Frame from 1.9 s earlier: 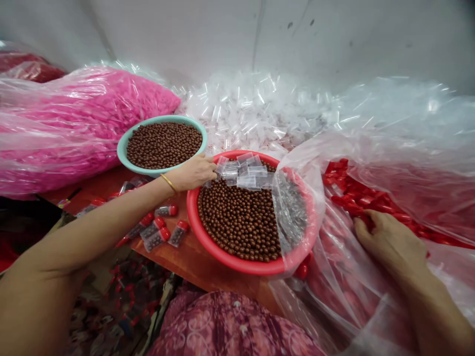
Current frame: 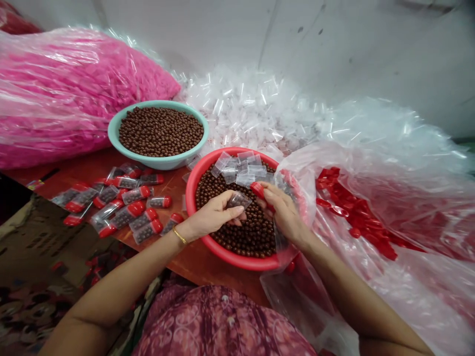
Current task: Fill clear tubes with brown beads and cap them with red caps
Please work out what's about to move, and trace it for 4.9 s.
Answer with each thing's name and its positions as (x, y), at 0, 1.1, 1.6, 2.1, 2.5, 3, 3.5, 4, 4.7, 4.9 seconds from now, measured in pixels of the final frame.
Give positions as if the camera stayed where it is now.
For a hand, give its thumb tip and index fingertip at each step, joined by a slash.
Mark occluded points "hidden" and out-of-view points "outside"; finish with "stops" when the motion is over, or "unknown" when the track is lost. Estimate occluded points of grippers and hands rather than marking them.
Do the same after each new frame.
clear plastic tube: (238, 202) (246, 224) (218, 210) hidden hidden hidden hidden hidden hidden hidden
red cap: hidden (253, 222) (226, 204) (196, 183) hidden hidden hidden hidden hidden hidden
clear plastic tube: hidden hidden hidden hidden (248, 177) (229, 212) (230, 209) (242, 209) (263, 207) (261, 202)
red cap: hidden hidden hidden hidden (339, 219) (344, 229) (348, 231) (343, 230) (272, 192) (272, 188)
left hand: (251, 209)/(245, 206) (252, 235)/(245, 226) (228, 211)/(219, 206) (207, 182)/(206, 182) (245, 184)/(244, 174) (236, 199)/(237, 196) (234, 214)/(221, 206) (249, 204)/(248, 206) (272, 221)/(267, 215) (273, 218)/(268, 213)

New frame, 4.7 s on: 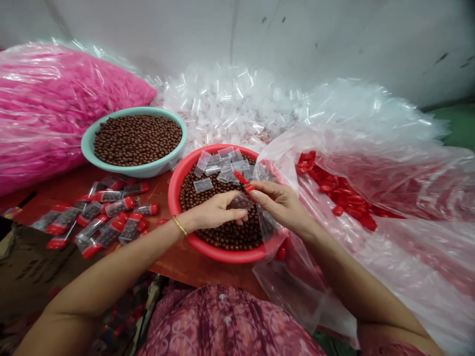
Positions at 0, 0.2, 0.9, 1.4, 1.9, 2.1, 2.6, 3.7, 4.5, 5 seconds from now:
clear plastic tube: (242, 202) (240, 197) (233, 196) (234, 202) (239, 208) (234, 196) (235, 202) (235, 215) (238, 193) (235, 195)
red cap: (247, 186) (247, 182) (256, 190) (248, 194) (251, 197) (258, 188) (255, 188) (251, 203) (263, 187) (263, 189)
left hand: (251, 214)/(248, 208) (251, 210)/(248, 206) (247, 211)/(245, 204) (242, 219)/(242, 211) (243, 223)/(241, 215) (243, 211)/(241, 200) (237, 213)/(239, 209) (236, 224)/(236, 228) (239, 207)/(246, 196) (230, 194)/(243, 192)
right hand: (252, 191)/(248, 197) (248, 184)/(242, 193) (256, 185)/(251, 189) (242, 202)/(240, 196) (243, 204)/(243, 200) (247, 197)/(247, 194) (246, 197)/(244, 194) (242, 211)/(236, 207) (253, 185)/(258, 194) (256, 180)/(256, 190)

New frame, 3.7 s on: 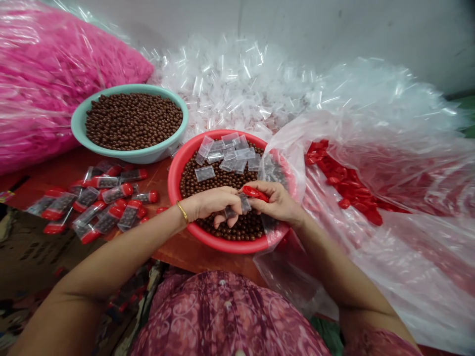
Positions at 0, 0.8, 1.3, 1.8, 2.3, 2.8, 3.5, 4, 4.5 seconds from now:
clear plastic tube: (239, 205) (243, 182) (239, 184) (245, 191) (240, 193) (240, 198) (238, 186) (173, 190) hidden
red cap: (255, 193) (270, 176) (270, 179) (250, 181) (245, 189) (253, 190) (244, 171) (178, 172) hidden
left hand: (239, 215)/(239, 218) (243, 197)/(251, 186) (235, 183)/(248, 182) (249, 204)/(247, 202) (251, 205)/(241, 208) (252, 189)/(248, 198) (235, 169)/(245, 175) (193, 174)/(212, 169) (149, 183)/(153, 177)
right hand: (245, 202)/(239, 196) (259, 174)/(263, 184) (264, 169)/(262, 179) (245, 167)/(234, 183) (248, 182)/(226, 174) (242, 158)/(234, 170) (224, 194)/(237, 166) (304, 185)/(307, 170) (332, 190)/(343, 204)

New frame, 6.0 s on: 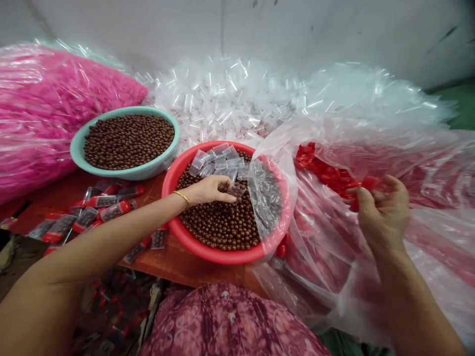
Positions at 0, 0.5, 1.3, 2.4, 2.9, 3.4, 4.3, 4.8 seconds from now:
clear plastic tube: (235, 191) (231, 190) (231, 191) (233, 215) hidden hidden hidden hidden
red cap: (369, 185) (281, 176) (241, 180) (243, 215) hidden hidden hidden hidden
red cap: hidden hidden hidden hidden hidden hidden (312, 197) (303, 182)
left hand: (236, 200)/(232, 194) (240, 201)/(238, 195) (236, 195)/(234, 194) (236, 225)/(234, 216) unknown
right hand: (354, 189)/(373, 175) (268, 185)/(266, 178) (238, 187)/(234, 182) (239, 170)/(218, 165) (298, 162)/(289, 170) (316, 174)/(320, 181) (304, 196)/(308, 194) (299, 190)/(290, 183)

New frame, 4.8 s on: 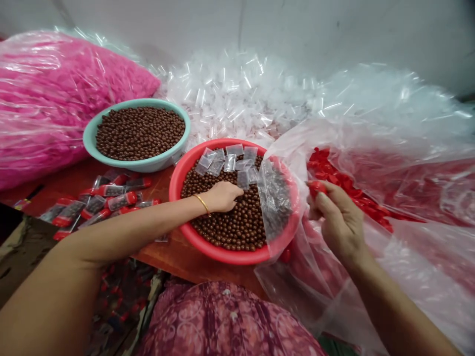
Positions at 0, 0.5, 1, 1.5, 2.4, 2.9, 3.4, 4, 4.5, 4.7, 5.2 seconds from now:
clear plastic tube: (233, 181) (232, 187) (232, 186) (235, 190) (234, 200) (232, 214) hidden hidden hidden hidden hidden
red cap: (317, 187) (248, 181) (247, 182) (243, 186) (242, 200) (242, 215) hidden hidden hidden hidden hidden
clear plastic tube: hidden hidden hidden hidden (231, 185) (231, 185) (231, 185) (235, 186) (239, 187) (240, 188) (236, 191)
red cap: hidden hidden hidden hidden hidden hidden (321, 172) (261, 174) (259, 175) (264, 172) (245, 180)
left hand: (234, 200)/(238, 201) (240, 196)/(245, 186) (241, 195)/(240, 191) (241, 202)/(244, 193) (238, 210)/(233, 209) (238, 219)/(235, 213) (117, 232)/(114, 229) (229, 186)/(230, 187) (232, 201)/(232, 206) (240, 198)/(245, 190) (237, 200)/(243, 193)
right hand: (313, 195)/(302, 188) (250, 179)/(241, 180) (249, 184)/(239, 182) (244, 185)/(235, 183) (262, 171)/(236, 183) (239, 177)/(215, 173) (316, 176)/(314, 170) (260, 174)/(252, 178) (258, 172)/(256, 181) (262, 173)/(256, 172) (246, 183)/(235, 180)

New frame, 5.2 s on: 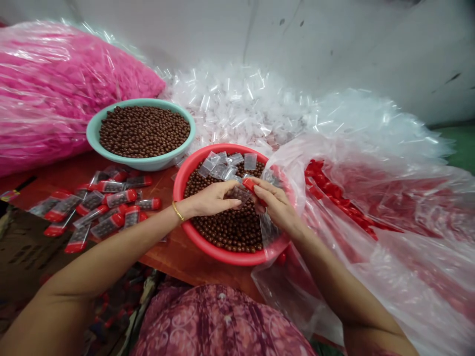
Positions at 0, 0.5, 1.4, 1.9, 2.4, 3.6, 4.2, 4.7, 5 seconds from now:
clear plastic tube: (240, 194) (236, 191) (236, 207) (201, 207) hidden hidden hidden hidden hidden
red cap: (249, 184) (246, 185) (245, 206) (210, 202) hidden hidden hidden hidden hidden
clear plastic tube: hidden hidden hidden (231, 184) (231, 184) (218, 197) (230, 196) (240, 195) (243, 190)
red cap: hidden hidden hidden hidden hidden (248, 160) (275, 169) (268, 176) (264, 177)
left hand: (241, 203)/(246, 196) (241, 200)/(241, 197) (236, 216)/(235, 211) (207, 208)/(203, 206) unknown
right hand: (251, 186)/(239, 183) (247, 193)/(238, 178) (251, 165)/(227, 164) (288, 160)/(267, 161) (310, 191)/(314, 192) (242, 168)/(241, 172) (274, 161)/(265, 171) (264, 182)/(265, 187) (262, 183)/(256, 185)

